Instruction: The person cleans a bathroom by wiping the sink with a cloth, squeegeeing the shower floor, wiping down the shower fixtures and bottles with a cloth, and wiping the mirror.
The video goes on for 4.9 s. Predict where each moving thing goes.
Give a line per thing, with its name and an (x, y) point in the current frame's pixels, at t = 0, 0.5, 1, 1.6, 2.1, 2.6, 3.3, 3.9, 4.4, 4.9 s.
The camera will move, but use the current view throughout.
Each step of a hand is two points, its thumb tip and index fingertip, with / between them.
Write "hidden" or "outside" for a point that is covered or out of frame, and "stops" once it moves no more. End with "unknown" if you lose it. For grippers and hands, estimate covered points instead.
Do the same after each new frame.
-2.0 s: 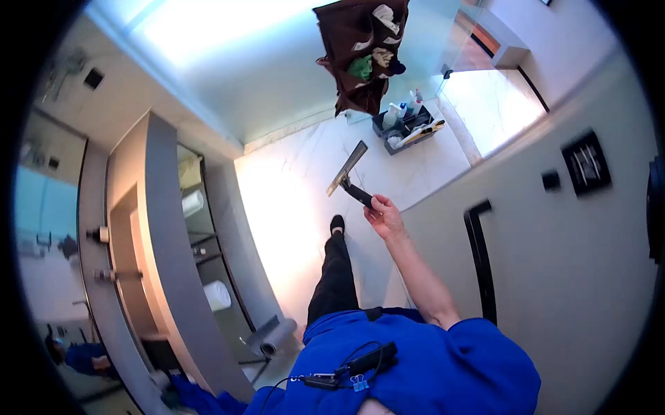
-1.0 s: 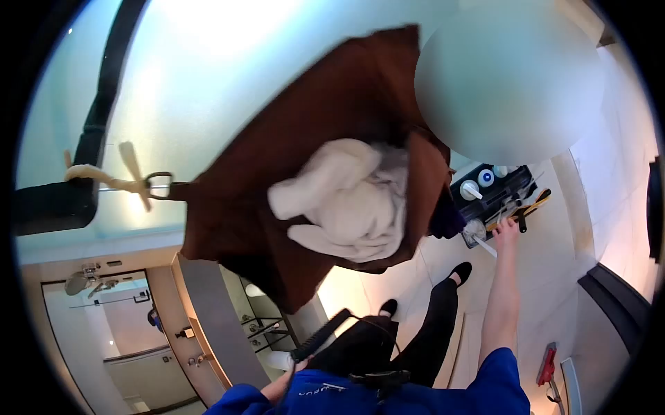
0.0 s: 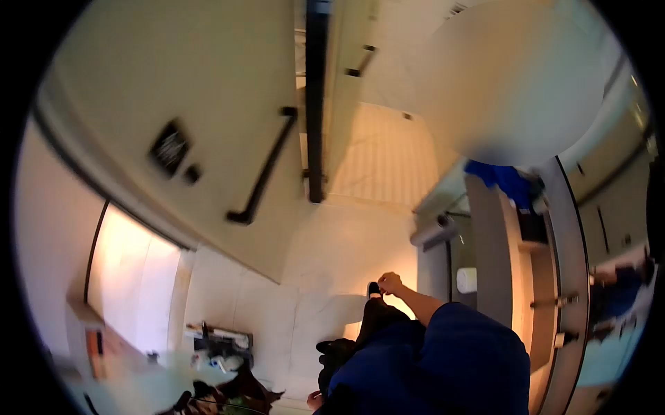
blue cloth: (503, 181) (503, 181) (460, 132) (393, 199) (346, 246) (356, 231) (451, 177) (406, 185) (397, 203) (414, 159)
small white scrap: hidden hidden hidden (342, 212) (342, 212) (349, 216) (490, 171) hidden hidden hidden
rolled gray bath mat: (433, 232) (433, 232) (433, 232) (433, 232) (433, 232) (433, 232) (433, 232) (433, 232) (436, 228) (420, 214)
left hand: (320, 394)/(317, 390) (348, 302)/(349, 298) (412, 186)/(411, 190) (383, 210)/(367, 222) (360, 219)/(354, 225) (355, 209)/(346, 221) (428, 197)/(425, 201) (386, 208)/(381, 210) (385, 215)/(378, 218) (394, 183)/(389, 186)
right hand: (379, 283)/(379, 282) (503, 173)/(518, 170) (430, 202)/(425, 197) (422, 228)/(421, 228) (346, 214)/(348, 213) (353, 217)/(350, 218) (486, 174)/(488, 175) (519, 173)/(521, 177) (451, 219)/(458, 212) (434, 203)/(434, 207)

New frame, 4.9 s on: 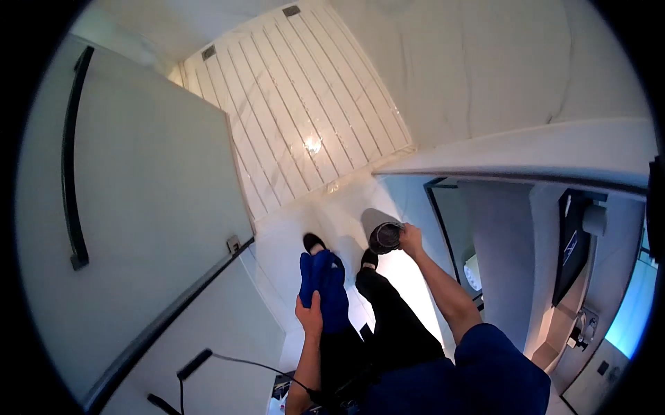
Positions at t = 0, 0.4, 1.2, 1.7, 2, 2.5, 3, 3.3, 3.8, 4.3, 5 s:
blue cloth: (324, 285) (301, 221) (308, 74) outside hidden hidden hidden hidden hidden hidden hidden
rolled gray bath mat: (381, 232) (363, 149) (414, 93) stops
left hand: (316, 292)/(312, 289) (289, 233)/(288, 232) (298, 75)/(295, 80) unknown
right hand: (399, 227)/(401, 230) (380, 154)/(383, 160) (393, 88)/(394, 92) outside unknown

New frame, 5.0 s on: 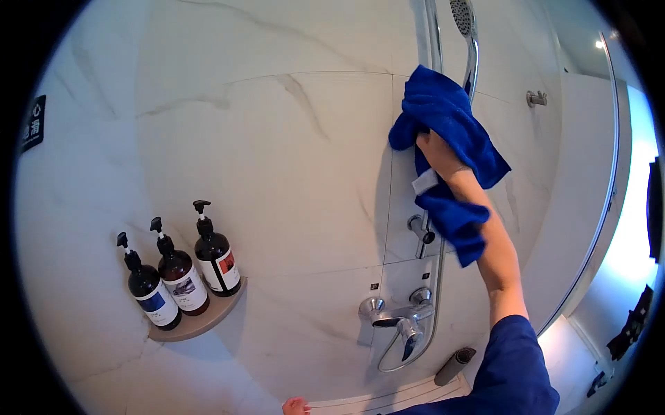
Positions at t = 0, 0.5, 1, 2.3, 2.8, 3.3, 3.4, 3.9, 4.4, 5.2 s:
blue cloth: (449, 145) (443, 208) (434, 253) (427, 266) (418, 261) (372, 285) (342, 307) (354, 338) (390, 339) (403, 308)

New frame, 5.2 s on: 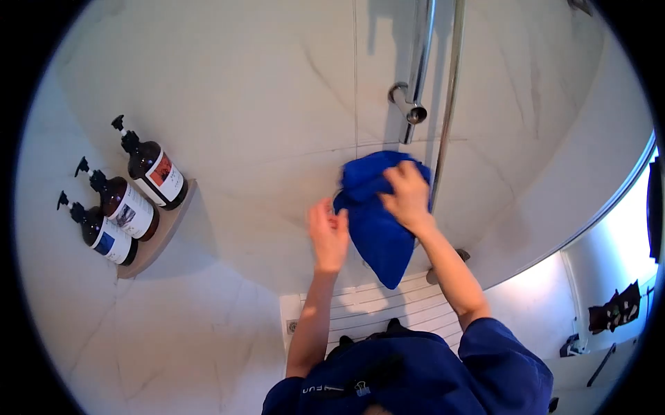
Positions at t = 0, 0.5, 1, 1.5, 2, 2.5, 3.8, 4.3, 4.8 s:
blue cloth: (382, 207) (413, 203) (423, 194) (418, 217) (411, 233) (366, 254) (371, 215) (313, 272) (252, 184)
left hand: (351, 217)/(345, 205) (396, 206)/(396, 192) (408, 199)/(405, 184) (413, 206)/(412, 190) (382, 239)/(383, 234) (352, 276)/(336, 259) (368, 231)/(365, 224) (326, 265)/(322, 260) (153, 286)/(136, 283)
right hand: (383, 192)/(389, 175) (424, 183)/(434, 170) (420, 188)/(427, 175) (423, 204)/(420, 195) (403, 260)/(412, 242) (366, 255)/(373, 244) (411, 229)/(409, 216) (342, 301)/(336, 279) (272, 205)/(271, 175)

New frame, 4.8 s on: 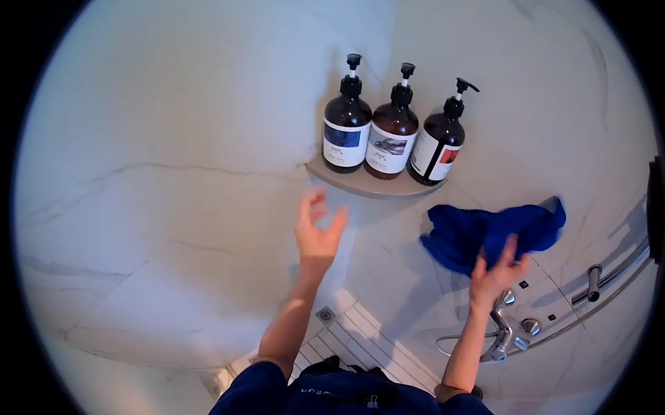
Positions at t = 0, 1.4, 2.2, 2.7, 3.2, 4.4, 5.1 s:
blue cloth: (490, 234) (333, 254) (381, 307) (434, 256) (401, 276) (459, 252) (401, 286)
pump bottle with blue label: (346, 133) (242, 212) (335, 127) stops
pump bottle with gray label: (391, 140) (391, 140) (391, 140) (391, 140) (391, 140) (413, 193) (376, 262)
left hand: (350, 214)/(329, 192) (275, 223)/(218, 208) (358, 148)/(314, 127) (409, 283)/(408, 283) (390, 255)/(387, 253) (423, 213)/(395, 182) (399, 290)/(369, 246)
right hand: (484, 260)/(510, 246) (323, 261)/(319, 242) (389, 308)/(383, 299) (449, 255)/(437, 240) (420, 280)/(428, 264) (460, 274)/(474, 222) (417, 266)/(389, 261)

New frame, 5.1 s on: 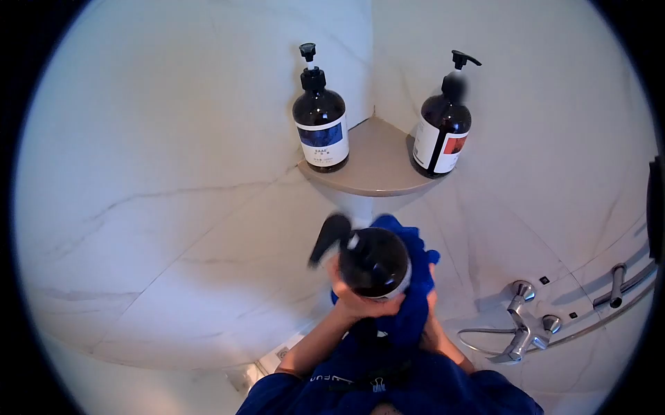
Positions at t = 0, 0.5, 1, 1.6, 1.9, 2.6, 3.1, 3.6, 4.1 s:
blue cloth: (407, 285) (374, 199) (419, 274) (496, 237) (497, 193) (425, 288) (436, 185) (455, 238) (431, 216)
pump bottle with gray label: (374, 265) (281, 193) (375, 145) (376, 131) stops
pump bottle with red label: (441, 136) (441, 136) (441, 136) (441, 136) (474, 194) (406, 231) (367, 199) (457, 145) (435, 135)
left hand: (400, 294)/(366, 248) (317, 213)/(255, 191) (402, 168)/(343, 135) (465, 161)/(418, 120) (467, 220)/(460, 174) (429, 262)/(391, 211) (406, 235)/(360, 184) (475, 174)/(442, 116) (375, 162)/(349, 157)
right hand: (424, 265)/(396, 258) (356, 199)/(364, 151) (425, 281)/(429, 253) (518, 269)/(508, 235) (501, 174)/(501, 129) (440, 273)/(421, 260) (419, 193)/(431, 170) (452, 194)/(474, 165) (433, 179)/(454, 158)

